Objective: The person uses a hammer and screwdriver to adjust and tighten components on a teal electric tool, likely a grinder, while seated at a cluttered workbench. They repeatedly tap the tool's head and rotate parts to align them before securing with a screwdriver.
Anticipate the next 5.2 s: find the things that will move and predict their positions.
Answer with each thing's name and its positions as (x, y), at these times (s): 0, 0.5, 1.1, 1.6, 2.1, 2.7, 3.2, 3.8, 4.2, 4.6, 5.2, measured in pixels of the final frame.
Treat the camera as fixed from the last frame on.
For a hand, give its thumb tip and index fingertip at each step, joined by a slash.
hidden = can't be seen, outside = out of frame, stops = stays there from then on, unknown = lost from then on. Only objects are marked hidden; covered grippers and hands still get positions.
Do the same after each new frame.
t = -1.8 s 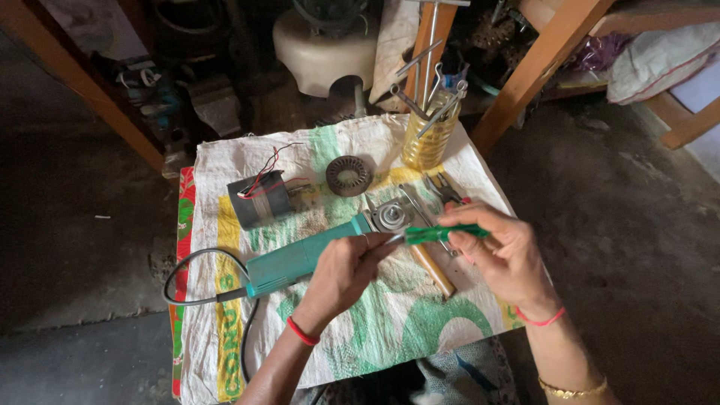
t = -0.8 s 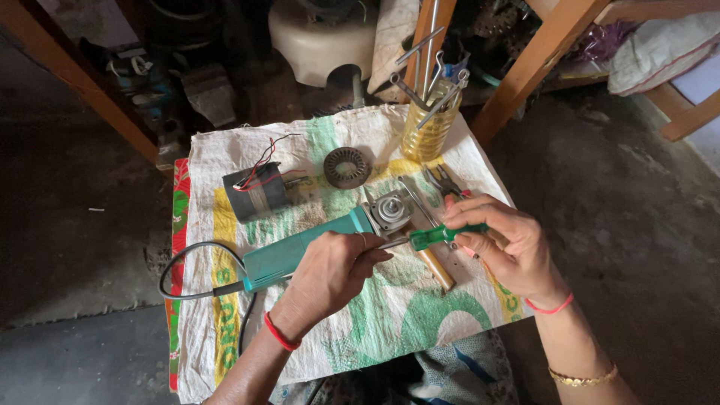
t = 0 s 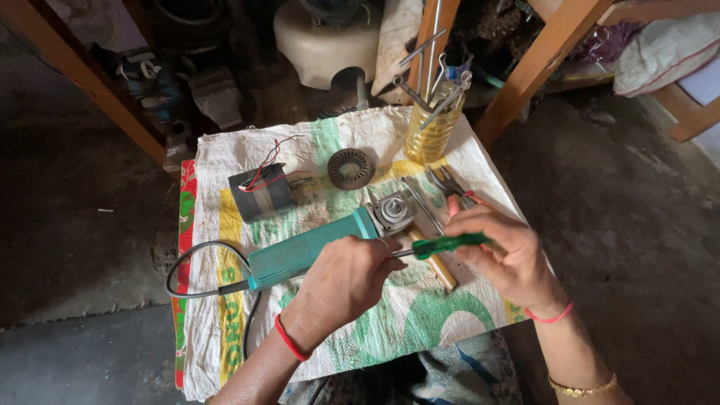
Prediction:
green-handled screwdriver: (428, 247) (410, 247) (410, 274) (400, 264) (478, 199) (443, 169) (431, 172) (431, 177) stops
left hand: (401, 265)/(398, 241) (295, 212)/(266, 175) (374, 166)/(395, 191) (368, 175)/(386, 198) (399, 248)/(362, 180) (410, 227)/(392, 191) stops
right hand: (453, 250)/(446, 236) (424, 269)/(420, 244) (409, 292)/(411, 281) (409, 276)/(394, 290) (486, 217)/(493, 200) (441, 153)/(450, 137) (422, 158)/(439, 139) (422, 163)/(439, 144) (414, 169)/(433, 149) (430, 159)/(436, 137) (420, 163)/(433, 152)

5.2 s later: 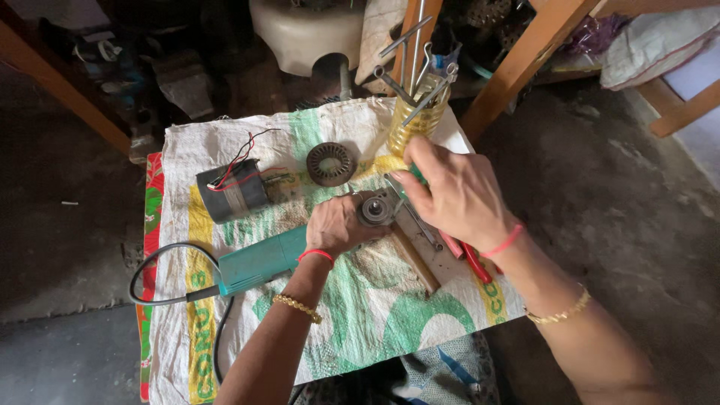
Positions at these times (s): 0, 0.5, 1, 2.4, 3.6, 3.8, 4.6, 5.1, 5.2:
right hand: (403, 170)/(418, 158) (405, 154)/(428, 151) (401, 149)/(428, 137) (402, 161)/(416, 147) (404, 160)/(417, 139) (394, 170)/(417, 164) (410, 161)/(425, 151) (402, 152)/(423, 150) (402, 155)/(424, 147)

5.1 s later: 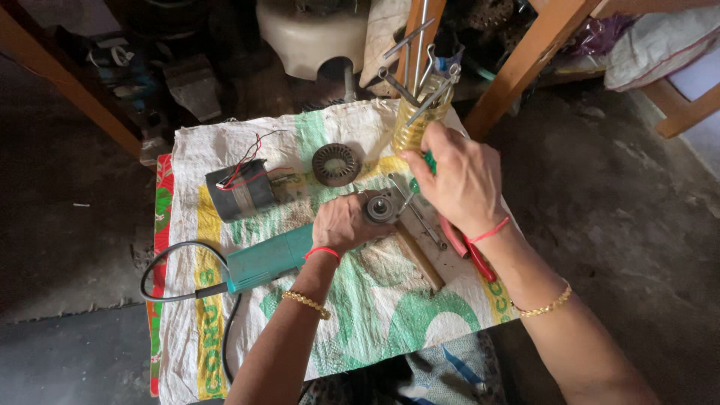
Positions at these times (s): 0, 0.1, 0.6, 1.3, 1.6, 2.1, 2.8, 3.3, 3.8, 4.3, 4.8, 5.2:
green-handled screwdriver: (415, 185) (415, 182) (416, 182) (412, 181) (414, 185) (414, 184) (411, 184) (413, 184) (416, 183) (417, 189) (423, 188) (442, 176)
right hand: (406, 148)/(427, 146) (407, 151)/(428, 143) (413, 158)/(428, 147) (409, 157)/(424, 147) (420, 164)/(426, 146) (416, 163)/(420, 142) (405, 168)/(411, 158) (418, 162)/(426, 145) (416, 163)/(422, 145) (427, 180)/(428, 156) (423, 174)/(435, 155) (446, 155)/(462, 137)

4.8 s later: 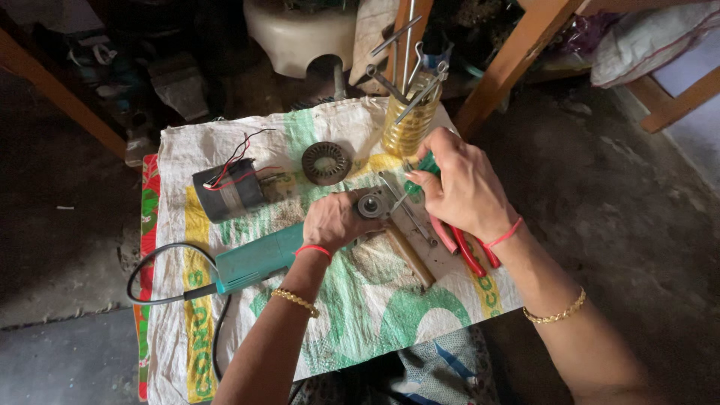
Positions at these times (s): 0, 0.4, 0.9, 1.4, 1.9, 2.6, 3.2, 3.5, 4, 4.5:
green-handled screwdriver: (413, 186) (432, 173) (418, 183) (411, 184) (406, 183) (413, 174) (402, 150) (391, 181) (394, 181) (394, 190)
teal angle grinder: (289, 245) (293, 243) (291, 246) (291, 244) (290, 243) (292, 243) (292, 244) (292, 241) (300, 251) (309, 280)
left hand: (386, 226)/(372, 192) (385, 227)/(367, 194) (382, 232)/(356, 205) (384, 230)/(356, 203) (383, 231)/(356, 203) (327, 182)/(328, 167) (352, 198)/(351, 192) (354, 196)/(353, 194) (369, 220)/(365, 214) (384, 277)/(351, 210)
right hand: (413, 172)/(425, 152) (436, 152)/(451, 134) (422, 170)/(434, 146) (406, 179)/(414, 156) (400, 166)/(413, 155) (413, 156)/(422, 139) (418, 150)/(426, 149) (399, 192)/(409, 184) (407, 186)/(407, 182) (397, 194)/(408, 186)

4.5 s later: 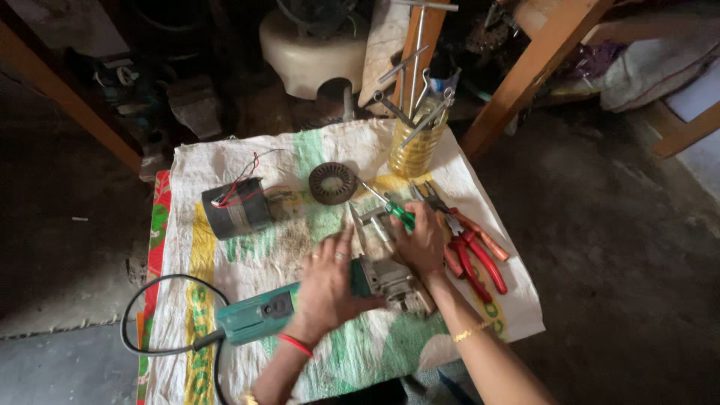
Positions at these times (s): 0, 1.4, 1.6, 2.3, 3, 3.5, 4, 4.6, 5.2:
green-handled screwdriver: (395, 210) (389, 208) (391, 210) (388, 204) (388, 201) (352, 196) stops
teal angle grinder: (306, 301) (301, 299) (301, 298) (308, 274) (307, 275) (297, 271) (327, 271) stops
left hand: (382, 299)/(350, 231) (377, 304)/(360, 241) (377, 305)/(362, 246) (337, 224)/(327, 218) (332, 219)/(312, 216) (289, 213)/(301, 203) (305, 224)/(305, 210) (321, 232)/(301, 199) (318, 236)/(306, 205)
right hand: (398, 214)/(409, 207) (399, 213)/(405, 208) (400, 214)/(405, 209) (402, 215)/(408, 209) (402, 213)/(408, 208) (323, 246)/(338, 216) (335, 220)/(334, 205) (332, 217)/(338, 208) (390, 218)/(387, 215)

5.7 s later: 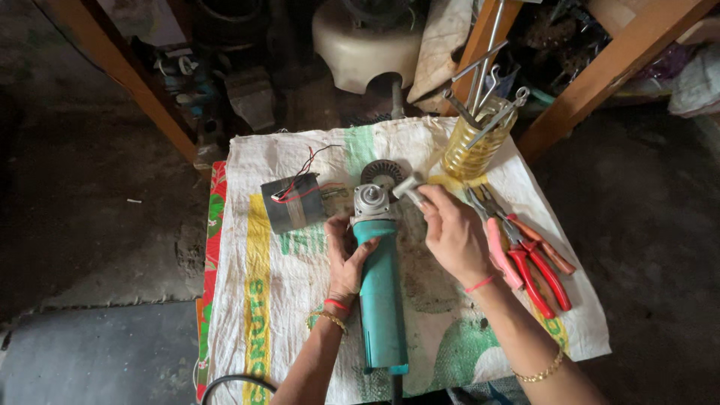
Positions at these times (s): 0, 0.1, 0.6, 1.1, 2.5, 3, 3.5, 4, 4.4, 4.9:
wooden-handled hammer: (443, 228) (434, 234) (455, 205) (458, 181) (451, 270) stops
left hand: (374, 241)/(349, 216) (373, 240)/(351, 225) (377, 241)/(354, 219) (375, 240)/(356, 220) (375, 239)/(368, 216) stops
right hand: (430, 208)/(426, 195) (420, 220)/(411, 211) (428, 200)/(425, 191) (435, 172)/(428, 163) (393, 230)/(388, 215) (391, 230)/(391, 218) (394, 229)/(392, 219) (395, 229)/(397, 218) (393, 235)/(398, 223) (395, 232)/(399, 223)

